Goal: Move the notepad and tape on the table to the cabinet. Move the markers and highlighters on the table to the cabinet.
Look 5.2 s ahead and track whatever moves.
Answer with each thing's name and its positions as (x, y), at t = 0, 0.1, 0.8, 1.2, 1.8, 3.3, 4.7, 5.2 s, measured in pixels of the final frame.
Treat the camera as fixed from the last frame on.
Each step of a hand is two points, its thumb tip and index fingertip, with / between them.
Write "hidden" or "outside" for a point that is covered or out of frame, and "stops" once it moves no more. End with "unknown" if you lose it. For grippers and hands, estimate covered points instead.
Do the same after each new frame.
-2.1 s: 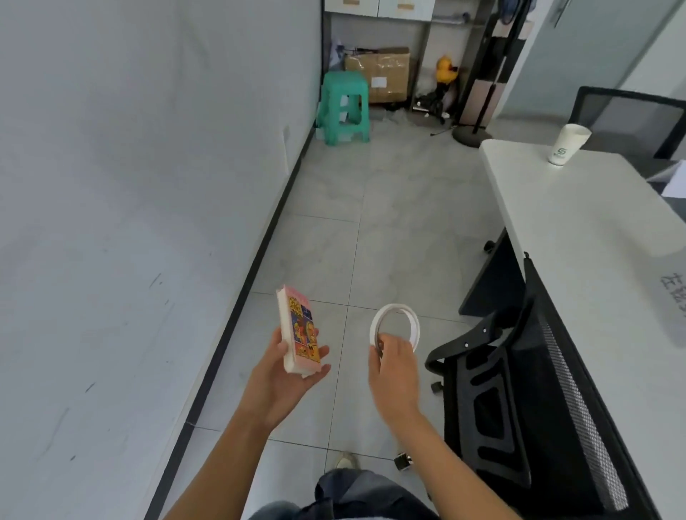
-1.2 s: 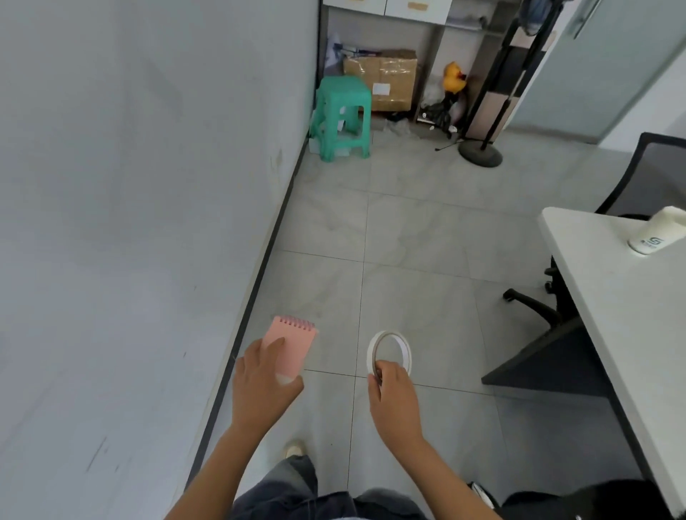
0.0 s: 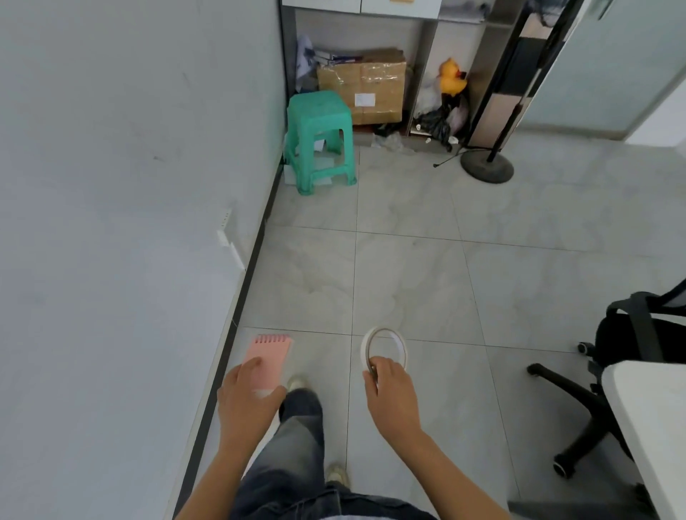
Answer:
pink spiral notepad: (267, 361) (267, 331) (286, 189) (308, 132) (325, 85) outside outside hidden
white tape roll: (384, 352) (379, 321) (360, 183) (376, 134) (382, 76) outside outside outside
left hand: (280, 384)/(258, 356) (279, 349)/(258, 327) (293, 198)/(280, 190) (317, 139)/(304, 133) (333, 90)/(321, 87) outside outside outside
right hand: (368, 366)/(368, 360) (365, 349)/(365, 346) (357, 212)/(355, 222) (363, 174)/(366, 163) (374, 109)/(375, 101) outside outside (426, 1)/outside

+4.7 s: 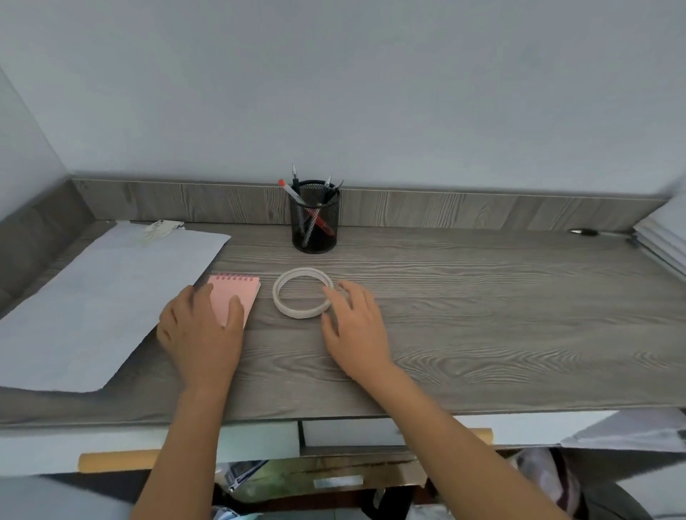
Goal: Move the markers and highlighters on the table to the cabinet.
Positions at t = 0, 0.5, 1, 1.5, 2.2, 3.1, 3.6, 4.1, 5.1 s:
white tape roll: (303, 293) (325, 310) hidden hidden hidden hidden hidden hidden hidden
left hand: (232, 296)/(207, 289) (528, 465)/(521, 447) outside unknown
right hand: (327, 314)/(324, 295) outside/(606, 511) outside unknown

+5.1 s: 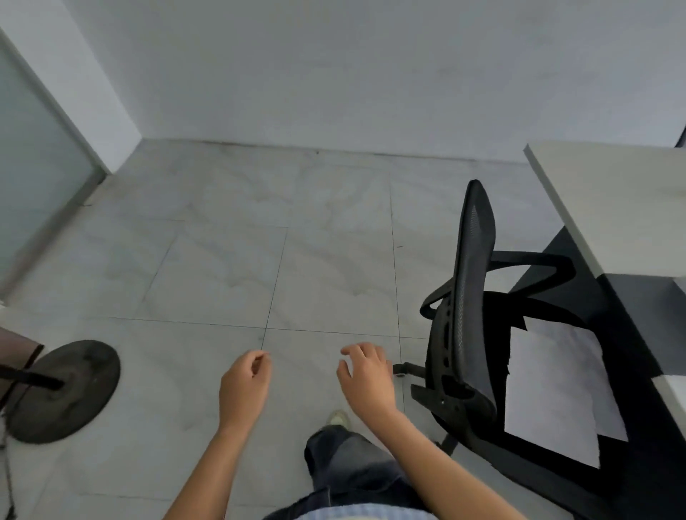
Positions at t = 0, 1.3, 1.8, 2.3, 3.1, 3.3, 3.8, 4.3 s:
left hand: (264, 354)/(272, 354) (402, 105)/(402, 108) (464, 85)/(464, 91) (515, 70)/(515, 73) (619, 73)/(619, 75) (653, 74)/(650, 80) outside outside
right hand: (343, 357)/(343, 344) (446, 129)/(449, 132) (501, 110)/(504, 113) (524, 97)/(526, 99) (647, 94)/(650, 98) (677, 94)/(681, 99) outside outside

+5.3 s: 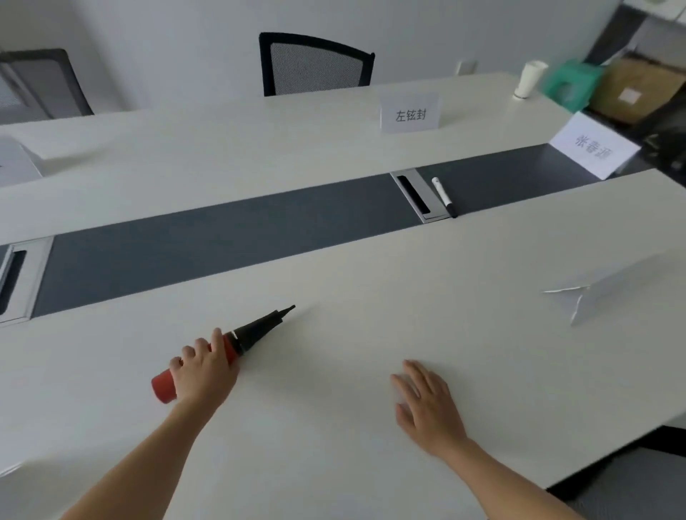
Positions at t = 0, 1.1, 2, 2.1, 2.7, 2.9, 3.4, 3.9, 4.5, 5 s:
red and black hand pump: (223, 348) (277, 315) (294, 374) (288, 410) outside outside outside outside outside outside
white marker with black cap: (444, 197) (442, 191) (405, 337) (383, 369) outside outside outside outside outside outside
left hand: (234, 357)/(215, 330) (288, 316)/(271, 302) (300, 388)/(284, 362) (293, 425)/(279, 393) outside outside outside outside outside outside
right hand: (399, 409)/(397, 381) (440, 210)/(442, 197) (421, 375)/(419, 346) (405, 409)/(401, 374) outside outside outside outside outside outside

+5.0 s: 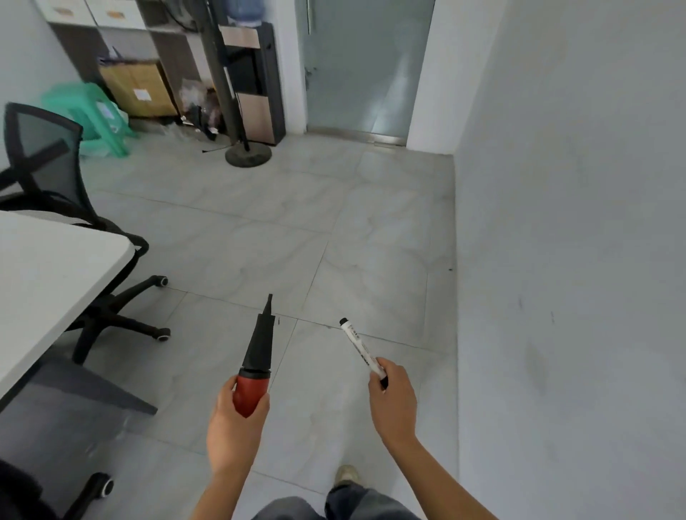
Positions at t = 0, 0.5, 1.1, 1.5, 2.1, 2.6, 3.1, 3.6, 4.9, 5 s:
red and black hand pump: (254, 375) (231, 304) (181, 219) (160, 183) (140, 138) (122, 97) (123, 77) (100, 75) (70, 10) (73, 3)
white marker with black cap: (363, 352) (314, 281) (246, 208) (216, 172) (194, 130) (173, 97) (166, 67) (142, 68) (105, 8) outside
left hand: (266, 392)/(238, 374) (245, 313)/(218, 308) (190, 223)/(170, 222) (169, 185)/(154, 187) (148, 139)/(133, 143) (129, 99)/(119, 102) (129, 79)/(119, 82) (106, 74)/(96, 79) (74, 11)/(71, 14) (76, 6)/(73, 6)
right hand: (375, 370)/(370, 359) (325, 292)/(322, 290) (258, 218)/(257, 217) (227, 180)/(226, 179) (203, 136)/(202, 137) (181, 103)/(180, 105) (173, 72)/(173, 74) (148, 71)/(148, 73) (110, 14)/(110, 12) (110, 5)/(109, 2)

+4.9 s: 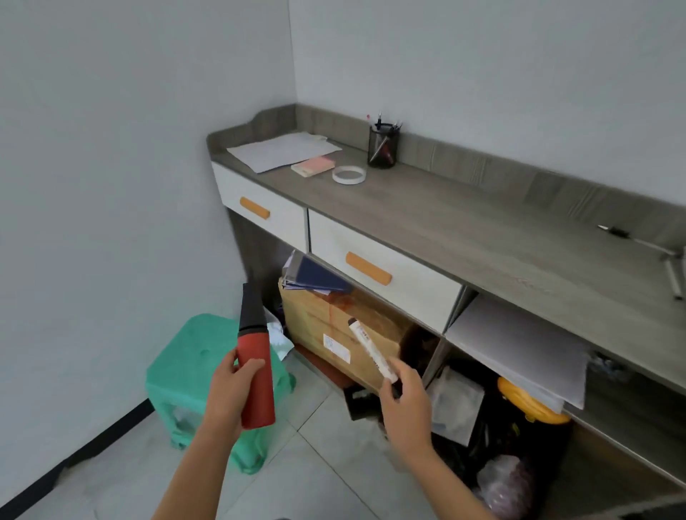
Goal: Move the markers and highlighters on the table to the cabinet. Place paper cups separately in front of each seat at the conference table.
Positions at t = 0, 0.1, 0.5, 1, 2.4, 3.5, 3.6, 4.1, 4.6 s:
red and black hand pump: (254, 348) (273, 308) (346, 187) (367, 176) (354, 172) hidden hidden hidden hidden
white marker with black cap: (374, 353) (386, 311) (416, 204) (400, 179) (367, 179) hidden hidden hidden hidden
left hand: (262, 359)/(252, 347) (277, 323)/(271, 305) (351, 191)/(343, 174) (370, 180)/(365, 173) (362, 297)/(376, 296) outside outside unknown
right hand: (384, 375)/(383, 354) (391, 335)/(391, 315) (418, 221)/(420, 213) (407, 199)/(412, 190) (376, 390)/(397, 396) outside outside unknown

